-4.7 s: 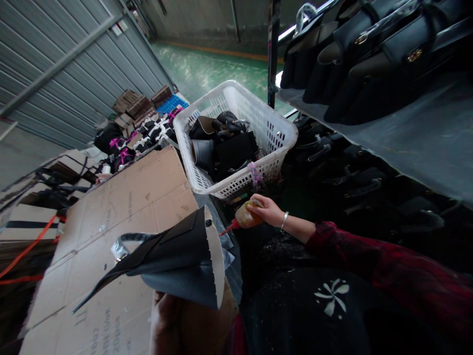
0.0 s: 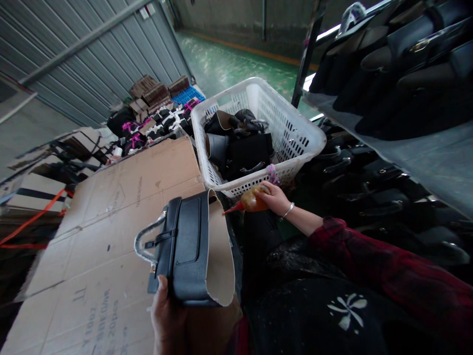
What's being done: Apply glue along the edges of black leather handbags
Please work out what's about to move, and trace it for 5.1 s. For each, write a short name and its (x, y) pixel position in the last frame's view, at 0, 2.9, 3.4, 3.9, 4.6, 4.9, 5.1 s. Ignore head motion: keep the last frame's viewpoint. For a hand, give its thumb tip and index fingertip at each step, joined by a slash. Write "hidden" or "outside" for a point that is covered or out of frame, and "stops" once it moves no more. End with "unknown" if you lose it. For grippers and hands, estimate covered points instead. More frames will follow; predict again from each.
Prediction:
glue squeeze bottle with red nozzle: (251, 201) (263, 231) (270, 226) (269, 234) (268, 235) (273, 257) (271, 247)
right hand: (254, 192)/(259, 194) (263, 220)/(269, 220) (273, 217)/(277, 218) (270, 224)/(275, 224) (271, 225)/(275, 226) (272, 243)/(277, 243) (273, 235)/(278, 236)

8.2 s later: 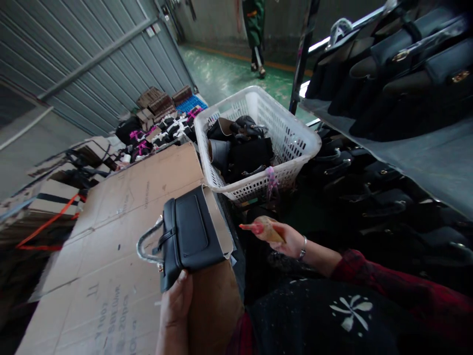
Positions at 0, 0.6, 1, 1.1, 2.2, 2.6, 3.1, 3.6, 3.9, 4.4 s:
black leather handbag: hidden (202, 268) (208, 265) (208, 265) (196, 260) (192, 258) (199, 256) stops
glue squeeze bottle with red nozzle: (266, 231) (263, 254) (268, 244) (268, 243) (273, 217) (254, 212) (250, 211) (261, 223) (265, 225) (254, 215)
right hand: (264, 223)/(258, 225) (256, 244)/(250, 245) (263, 234)/(257, 236) (263, 233)/(257, 233) (279, 208)/(280, 209) (258, 203)/(263, 204) (252, 202)/(257, 203) (260, 214)/(265, 214) (265, 217)/(268, 217) (255, 207)/(259, 209)

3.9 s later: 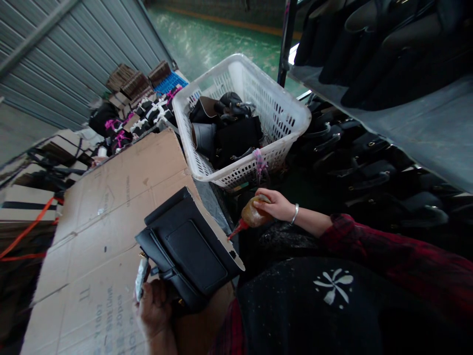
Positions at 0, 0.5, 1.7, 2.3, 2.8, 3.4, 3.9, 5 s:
black leather handbag: (187, 250) (187, 250) (187, 250) (153, 230) (169, 235) (185, 240) (185, 235) (186, 235)
glue squeeze bottle with red nozzle: (253, 212) (242, 202) (261, 222) (270, 207) (263, 206) (259, 208) (259, 209) (257, 205)
left hand: (148, 280)/(151, 267) (148, 279)/(151, 267) (144, 279)/(148, 265) (146, 267)/(138, 257) unknown
right hand: (252, 204)/(257, 204) (241, 195)/(247, 195) (261, 211)/(264, 211) (275, 196)/(274, 196) (267, 197)/(269, 198) (262, 198)/(265, 201) stops

